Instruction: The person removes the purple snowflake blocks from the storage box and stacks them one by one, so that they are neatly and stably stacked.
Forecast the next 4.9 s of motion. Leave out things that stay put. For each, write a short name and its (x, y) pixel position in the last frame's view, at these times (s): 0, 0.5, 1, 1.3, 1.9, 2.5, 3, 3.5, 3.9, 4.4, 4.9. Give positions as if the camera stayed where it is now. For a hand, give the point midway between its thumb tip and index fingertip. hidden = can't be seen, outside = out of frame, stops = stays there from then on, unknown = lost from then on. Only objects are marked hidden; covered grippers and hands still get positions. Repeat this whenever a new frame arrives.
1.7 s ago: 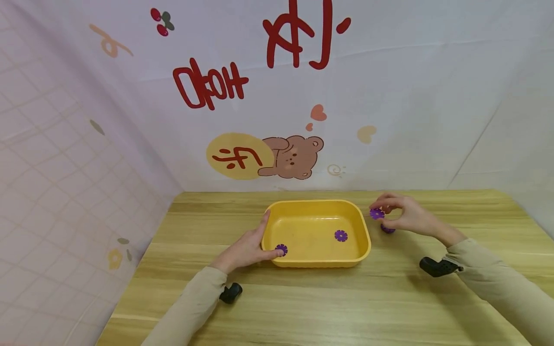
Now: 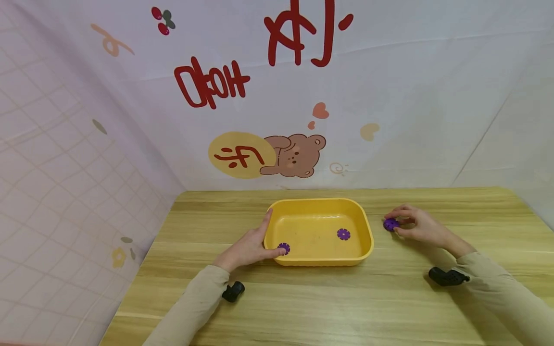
purple snowflake block: (344, 234) (344, 234) (344, 234) (344, 234) (344, 234) (344, 234) (336, 235) (328, 236) (322, 237) (318, 239) (314, 240)
right hand: (393, 226) (392, 227) (392, 226) (388, 220) (355, 219) (333, 228) (329, 228) (321, 236) (319, 236) (318, 243) (314, 244)

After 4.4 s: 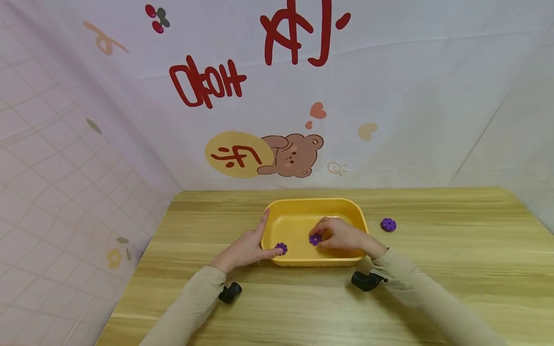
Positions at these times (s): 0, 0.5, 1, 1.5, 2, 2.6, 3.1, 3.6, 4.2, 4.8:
purple snowflake block: (315, 239) (311, 240) (299, 236) (299, 236) (299, 238) (297, 235) (315, 219) (339, 215) (361, 218) (381, 221)
right hand: (315, 244) (311, 244) (311, 243) (299, 238) (296, 241) (296, 238) (314, 223) (339, 219) (361, 221) (382, 226)

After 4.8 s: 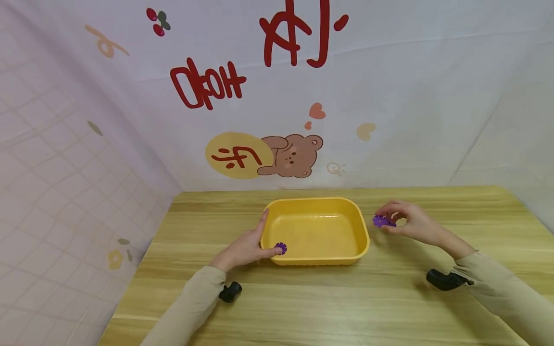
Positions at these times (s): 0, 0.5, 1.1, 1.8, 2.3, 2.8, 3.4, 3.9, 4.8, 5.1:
right hand: (382, 225) (392, 224) (391, 224) (392, 219) (374, 217) (344, 224) (309, 240) (291, 245) (279, 252) (279, 254)

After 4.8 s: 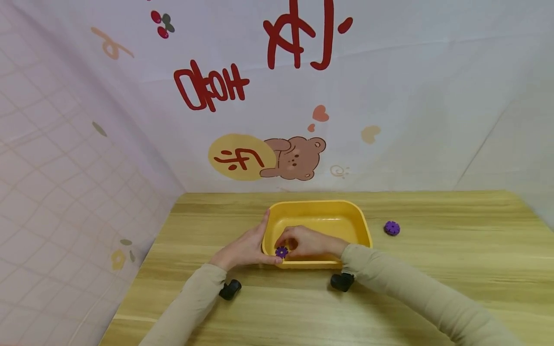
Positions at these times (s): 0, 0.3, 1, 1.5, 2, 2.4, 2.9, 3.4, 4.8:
purple snowflake block: (281, 252) (283, 253) (281, 250) (293, 245) (309, 242) (327, 236) (355, 226) (378, 224) (392, 226)
right hand: (281, 255) (281, 257) (280, 254) (292, 250) (309, 246) (327, 239) (355, 231) (380, 227) (396, 227)

